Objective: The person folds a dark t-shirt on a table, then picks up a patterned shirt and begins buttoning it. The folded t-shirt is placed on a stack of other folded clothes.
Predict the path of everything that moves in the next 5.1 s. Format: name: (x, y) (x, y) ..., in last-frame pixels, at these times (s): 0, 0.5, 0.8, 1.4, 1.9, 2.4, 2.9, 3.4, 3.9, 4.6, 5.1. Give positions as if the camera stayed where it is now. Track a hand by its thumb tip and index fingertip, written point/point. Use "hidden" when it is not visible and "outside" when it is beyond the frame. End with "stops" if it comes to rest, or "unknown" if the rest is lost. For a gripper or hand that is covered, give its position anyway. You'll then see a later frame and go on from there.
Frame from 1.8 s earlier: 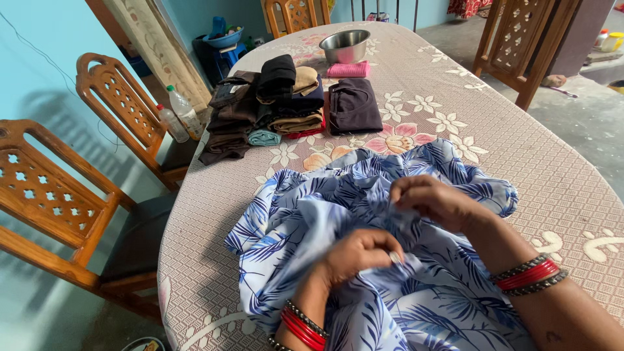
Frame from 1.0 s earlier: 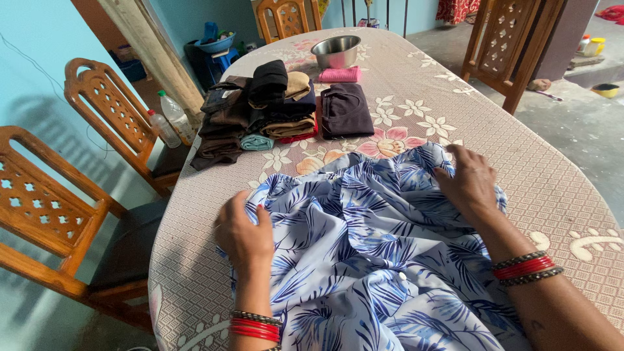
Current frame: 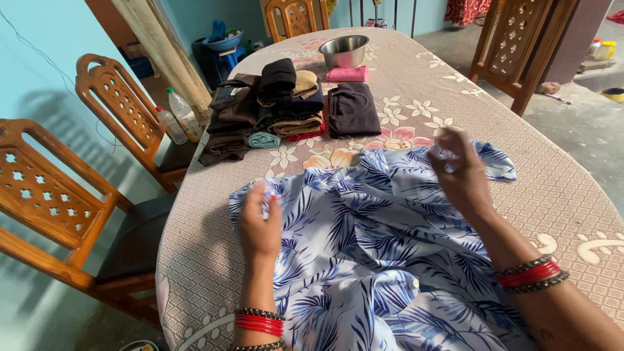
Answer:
blue and white leaf-patterned shirt: (382, 253) (391, 258) (401, 259) (382, 256) (394, 262) (393, 261) (387, 256) (388, 259) (385, 251) (380, 253) (379, 252)
left hand: (277, 200)/(262, 183) (360, 234)/(351, 205) (325, 200)/(325, 198) (231, 198)/(209, 180) (364, 252)/(366, 258) (324, 216)/(315, 201) (239, 205)/(244, 208) (258, 200)/(269, 198) (248, 197)/(257, 192) (224, 200)/(221, 194) (297, 207)/(286, 189)
right hand: (427, 158)/(443, 132) (469, 145)/(468, 139) (512, 155)/(537, 117) (382, 218)/(374, 195) (405, 227)/(396, 224) (410, 191)/(394, 161) (470, 155)/(470, 154) (362, 190)/(340, 168) (364, 152)/(366, 147) (375, 159)/(361, 148) (332, 173)/(333, 167)

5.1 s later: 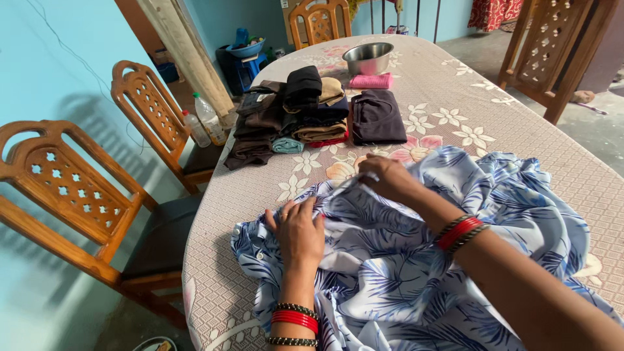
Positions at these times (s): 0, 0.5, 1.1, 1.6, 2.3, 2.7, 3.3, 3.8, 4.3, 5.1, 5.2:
blue and white leaf-patterned shirt: (405, 263) (408, 270) (409, 271) (414, 271) (416, 275) stops
left hand: (322, 213)/(312, 195) (294, 199)/(289, 193) (290, 195)/(282, 187) (373, 208)/(370, 197) (382, 214)/(377, 209) (385, 230)/(383, 210) (385, 208)/(380, 196) (379, 220)/(373, 222) (377, 211)/(374, 210) (379, 221)/(386, 217) (375, 217)/(380, 209)
right hand: (357, 181)/(359, 174) (427, 179)/(426, 175) (447, 171)/(454, 166) (449, 172)/(460, 172) (408, 209)/(407, 187) (398, 225)/(401, 215) (401, 224)/(400, 212) (408, 222)/(406, 211) (412, 215)/(403, 196) stops

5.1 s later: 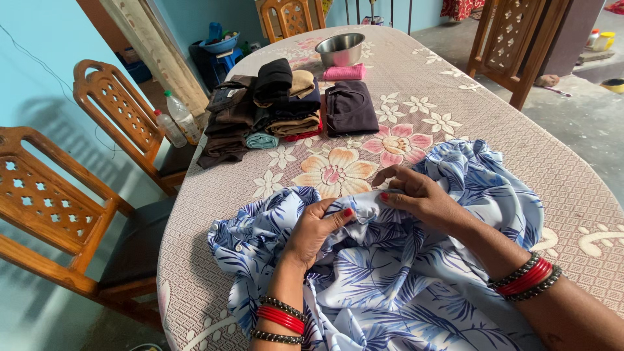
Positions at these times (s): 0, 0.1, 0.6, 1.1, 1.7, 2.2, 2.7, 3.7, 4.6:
left hand: (351, 212)/(358, 208) (347, 209)/(352, 200) (341, 207)/(350, 208) (346, 217)/(358, 220) (353, 220)/(360, 222) (353, 221)/(361, 223) (356, 223)/(363, 226) (348, 217)/(348, 199) (366, 228)/(360, 211)
right hand: (386, 198)/(376, 185) (384, 200)/(371, 186) (373, 233)/(360, 220) (378, 224)/(373, 219) (380, 225)/(371, 223) (385, 230)/(376, 228) (383, 230)/(377, 228) (383, 218)/(370, 197) (376, 224)/(376, 218)

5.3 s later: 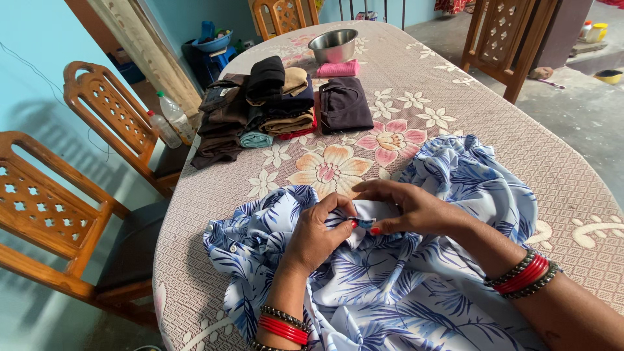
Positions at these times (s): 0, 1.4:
right hand: (376, 231)/(359, 190) (375, 206)/(370, 208)

